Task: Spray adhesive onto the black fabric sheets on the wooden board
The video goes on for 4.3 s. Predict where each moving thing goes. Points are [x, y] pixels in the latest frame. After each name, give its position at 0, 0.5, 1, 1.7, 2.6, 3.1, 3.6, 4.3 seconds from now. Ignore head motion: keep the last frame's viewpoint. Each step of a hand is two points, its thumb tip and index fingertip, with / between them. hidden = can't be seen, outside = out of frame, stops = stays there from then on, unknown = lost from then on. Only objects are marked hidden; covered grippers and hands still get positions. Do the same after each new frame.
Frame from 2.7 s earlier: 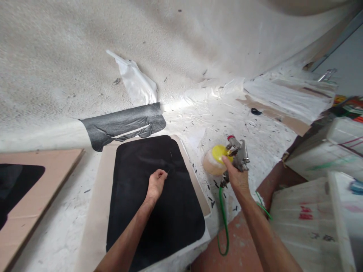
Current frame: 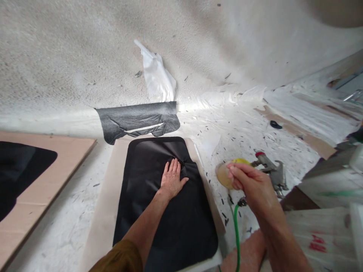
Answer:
left hand: [188, 178]/[181, 163] [181, 166]/[180, 160] unknown
right hand: [227, 168]/[225, 169] [211, 220]/[211, 236] [190, 213]/[190, 226] [186, 219]/[188, 231] [200, 226]/[200, 235] [267, 268]/outside outside outside

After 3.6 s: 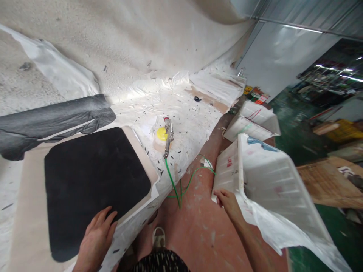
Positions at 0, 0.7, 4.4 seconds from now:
left hand: [114, 222]/[115, 214] [124, 217]/[126, 211] [114, 211]/[122, 188]
right hand: [212, 188]/[215, 197] [215, 183]/[205, 189] [164, 129]/[165, 130]

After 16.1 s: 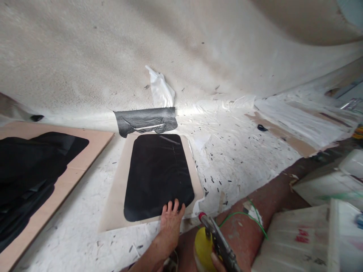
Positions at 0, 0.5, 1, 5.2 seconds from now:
spray gun with yellow-lidded cup: [214, 243] [215, 236] [216, 228] hidden
left hand: [179, 217]/[184, 205] [179, 216]/[186, 205] [179, 217]/[186, 205] [160, 198]/[162, 192]

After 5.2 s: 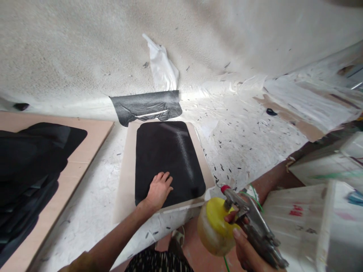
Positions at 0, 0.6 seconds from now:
left hand: [171, 189]/[173, 182] [165, 180]/[167, 181]

